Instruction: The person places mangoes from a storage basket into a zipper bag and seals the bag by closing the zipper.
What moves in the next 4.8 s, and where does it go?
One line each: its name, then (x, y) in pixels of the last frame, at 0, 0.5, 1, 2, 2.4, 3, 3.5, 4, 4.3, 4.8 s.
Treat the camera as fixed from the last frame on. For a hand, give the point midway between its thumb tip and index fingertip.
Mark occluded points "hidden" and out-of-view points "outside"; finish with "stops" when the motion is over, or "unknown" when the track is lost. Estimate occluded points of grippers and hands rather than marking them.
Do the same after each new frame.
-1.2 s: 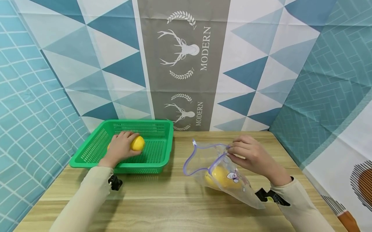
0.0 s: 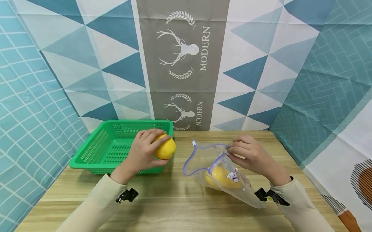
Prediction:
yellow mango: (162, 146) (177, 153) (191, 166) (196, 171) (194, 171) (194, 170) (194, 173) (194, 166) (195, 163) (197, 163)
clear zipper bag with purple seal: (222, 173) (222, 173) (224, 173) (227, 173) (227, 173) (228, 174) (229, 176) stops
left hand: (166, 150) (184, 161) (198, 174) (200, 180) (197, 180) (194, 186) (190, 185) (191, 174) (193, 169) (195, 166)
right hand: (225, 157) (225, 157) (225, 158) (225, 158) (225, 159) (224, 161) (225, 164) (223, 164) stops

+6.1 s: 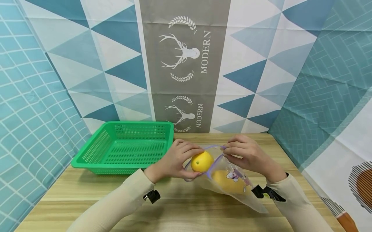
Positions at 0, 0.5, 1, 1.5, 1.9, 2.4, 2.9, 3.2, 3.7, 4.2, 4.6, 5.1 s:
yellow mango: (202, 163) (205, 164) (206, 164) (208, 164) (209, 164) (210, 165) (208, 162) (206, 159) (203, 152) (200, 148) (197, 151) (189, 156)
yellow mango: (228, 182) (230, 183) (231, 183) (232, 183) (233, 183) (233, 183) (228, 184) (223, 184) (210, 183) (199, 179) (196, 182) (197, 184)
clear zipper bag with purple seal: (226, 177) (224, 175) (224, 175) (225, 175) (226, 175) (227, 175) (224, 173) (218, 171) (211, 168) (206, 163) (205, 164) (205, 166)
left hand: (199, 165) (197, 164) (190, 166) (186, 174) (184, 177) (184, 173) (181, 163) (179, 155) (179, 143) (179, 137) (182, 136) (183, 139)
right hand: (222, 158) (221, 154) (223, 153) (223, 154) (225, 154) (226, 153) (229, 150) (231, 146) (232, 140) (228, 138) stops

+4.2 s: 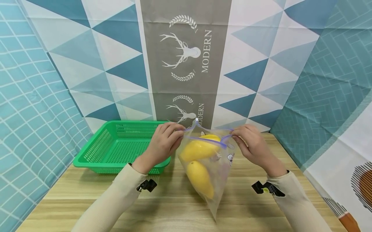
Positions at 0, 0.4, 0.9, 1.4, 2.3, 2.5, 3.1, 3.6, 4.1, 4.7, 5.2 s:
yellow mango: (201, 148) (198, 150) (189, 156) (187, 157) stops
left hand: (180, 136) (183, 136) (184, 138) (180, 139) (181, 139) (181, 140) (183, 140) (183, 140) (176, 129) (173, 121) (173, 121)
right hand: (229, 137) (228, 136) (226, 138) (226, 136) (223, 149) (220, 149) (220, 148) (220, 149) (220, 150) stops

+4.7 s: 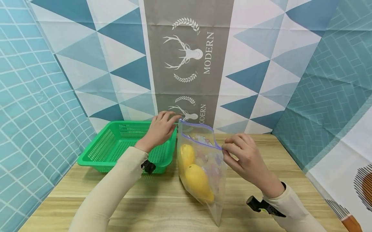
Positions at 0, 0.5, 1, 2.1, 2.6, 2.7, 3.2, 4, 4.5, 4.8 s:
yellow mango: (187, 159) (187, 158) (187, 158) (185, 170) (186, 172) (186, 171) (190, 166) stops
yellow mango: (199, 183) (201, 181) (200, 181) (206, 175) (208, 176) (208, 175) (210, 167) (209, 165) (206, 169) (206, 169)
clear zipper bag with purple seal: (202, 167) (203, 166) (202, 166) (205, 163) (206, 163) (206, 162) (208, 157) stops
left hand: (175, 121) (175, 121) (172, 121) (163, 128) (162, 130) (162, 129) (165, 131) stops
right hand: (221, 151) (222, 152) (222, 151) (239, 133) (242, 131) (243, 130) (246, 126) (247, 128) (248, 130) (243, 130)

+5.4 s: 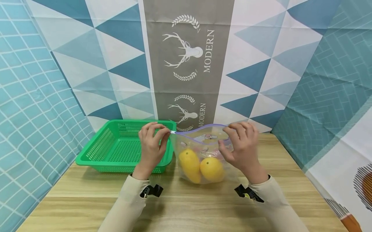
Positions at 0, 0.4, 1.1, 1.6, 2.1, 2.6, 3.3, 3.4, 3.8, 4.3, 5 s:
right hand: (220, 135) (204, 138) (183, 138) (176, 138) (174, 138) (175, 138) (180, 138) (181, 138) (185, 140) (191, 141) (200, 142)

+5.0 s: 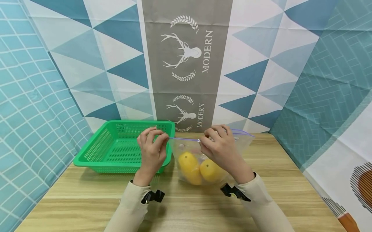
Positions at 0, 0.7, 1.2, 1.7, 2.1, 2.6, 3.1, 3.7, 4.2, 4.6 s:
right hand: (199, 142) (207, 143) (214, 144) (220, 144) (224, 145) (230, 146) (238, 146) (245, 147) stops

